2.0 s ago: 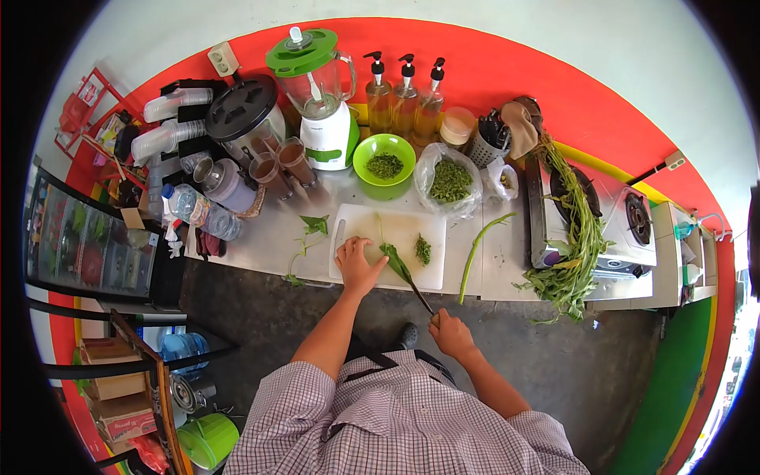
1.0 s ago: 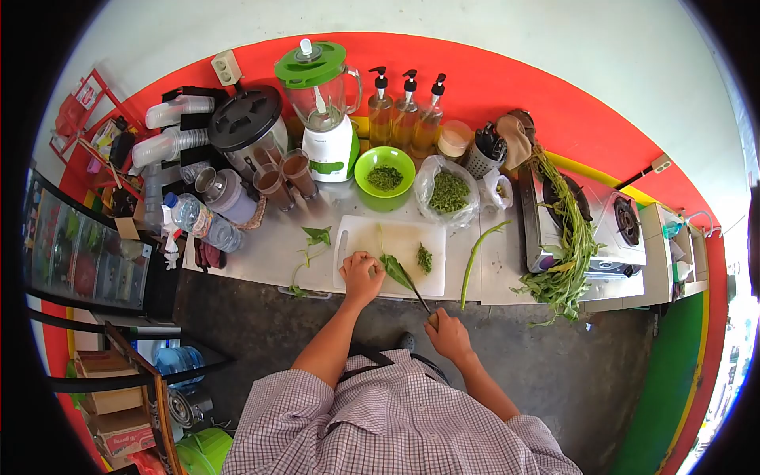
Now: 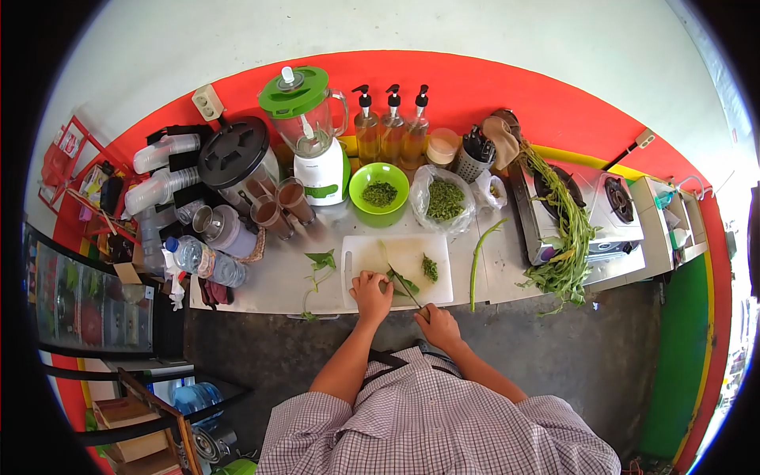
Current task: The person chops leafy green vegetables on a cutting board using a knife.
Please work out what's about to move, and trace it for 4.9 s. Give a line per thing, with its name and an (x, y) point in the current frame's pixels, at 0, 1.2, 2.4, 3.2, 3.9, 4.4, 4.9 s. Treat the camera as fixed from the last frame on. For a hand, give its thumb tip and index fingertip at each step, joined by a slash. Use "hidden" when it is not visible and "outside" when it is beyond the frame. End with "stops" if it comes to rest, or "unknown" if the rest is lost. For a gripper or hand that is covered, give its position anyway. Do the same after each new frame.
kitchen knife: (411, 296) (423, 293) (447, 303) (430, 305) (416, 296) (408, 293) (405, 293)
narrow green leaf with thin stem: hidden (346, 264) (385, 283) (347, 277) stops
left hand: (390, 285)/(385, 283) (351, 266)/(350, 259) (370, 277)/(371, 273) (399, 283)/(396, 279) (375, 295)/(385, 277) (383, 296)/(391, 281) (384, 297)/(392, 280)
right hand: (416, 317)/(427, 314) (425, 319)/(435, 319) (444, 329)/(452, 328) (432, 331)/(441, 325) (420, 322)/(429, 316) (409, 319)/(422, 315) (403, 319)/(418, 317)

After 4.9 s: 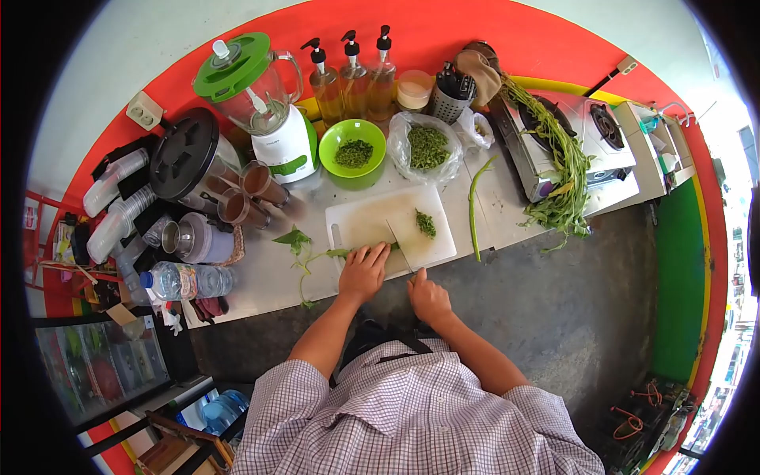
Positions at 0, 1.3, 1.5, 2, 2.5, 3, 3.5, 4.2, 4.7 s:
left hand: (383, 266)/(387, 246) (393, 252)/(391, 248) stops
right hand: (409, 285)/(423, 279) (420, 287)/(427, 268) (413, 289)/(424, 270) (413, 289)/(424, 270) (411, 296)/(423, 274) (409, 291)/(419, 274) (425, 285)/(427, 265) stops

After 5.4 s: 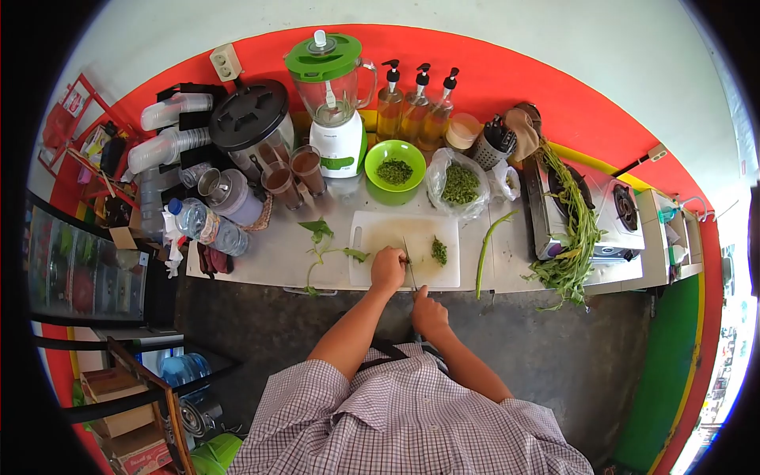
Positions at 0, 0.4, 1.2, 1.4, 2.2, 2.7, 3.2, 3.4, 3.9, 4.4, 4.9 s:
left hand: (401, 262)/(403, 259) (402, 263)/(404, 261) (403, 265)/(403, 261) (404, 266)/(403, 262) (400, 266)/(401, 262) (400, 264)/(396, 263) (397, 267)/(391, 268) (399, 265)/(395, 265) stops

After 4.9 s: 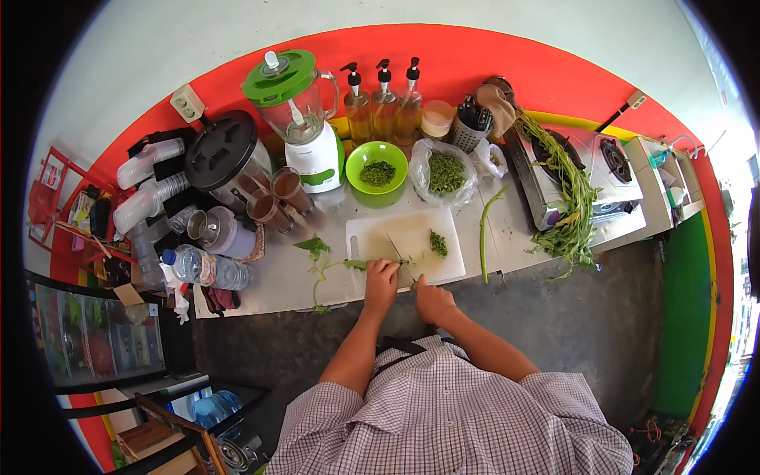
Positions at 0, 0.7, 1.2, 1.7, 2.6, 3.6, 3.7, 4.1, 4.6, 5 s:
right hand: (421, 298)/(426, 282) (420, 302)/(426, 284) (422, 304)/(427, 281) (418, 300)/(424, 286) (417, 306)/(423, 286) (413, 310)/(420, 287) (413, 306)/(421, 282) (411, 309)/(420, 284) stops

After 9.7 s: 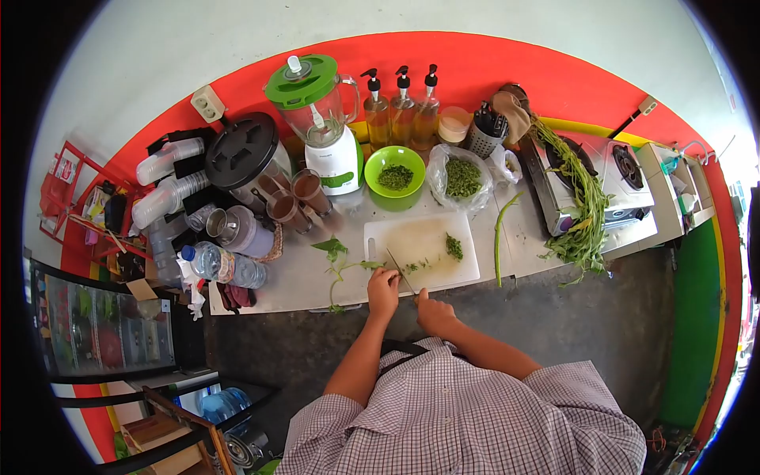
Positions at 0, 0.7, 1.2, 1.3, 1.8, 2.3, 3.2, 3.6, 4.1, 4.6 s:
kitchen knife: (406, 278) (400, 272) (427, 269) (440, 265) (432, 279) (440, 276) (446, 273) (449, 271) (442, 267) (441, 269)
broad green leaf: (407, 270) (415, 267) (427, 262) (439, 258) hidden hidden hidden hidden hidden hidden
narrow green leaf with thin stem: (370, 265) (370, 265) (378, 268) (379, 267) (378, 254) (421, 261) (423, 262) (415, 255) (415, 251) (411, 250)
left hand: (398, 277)/(396, 273) (386, 280)/(384, 276) (379, 272)/(377, 267) (379, 270)/(377, 266) (381, 255)/(380, 253) (417, 254)/(417, 255) (403, 268)/(403, 255) (397, 272)/(399, 255) (423, 272)/(426, 257) (423, 271)/(425, 256)
right hand: (422, 309)/(426, 293) (412, 306)/(419, 293) (442, 302)/(445, 285) (450, 297)/(455, 282) (451, 311)/(454, 291) (453, 309)/(460, 286) (452, 308)/(460, 288) (454, 305)/(464, 287) (448, 302)/(458, 286) (453, 305)/(460, 284)

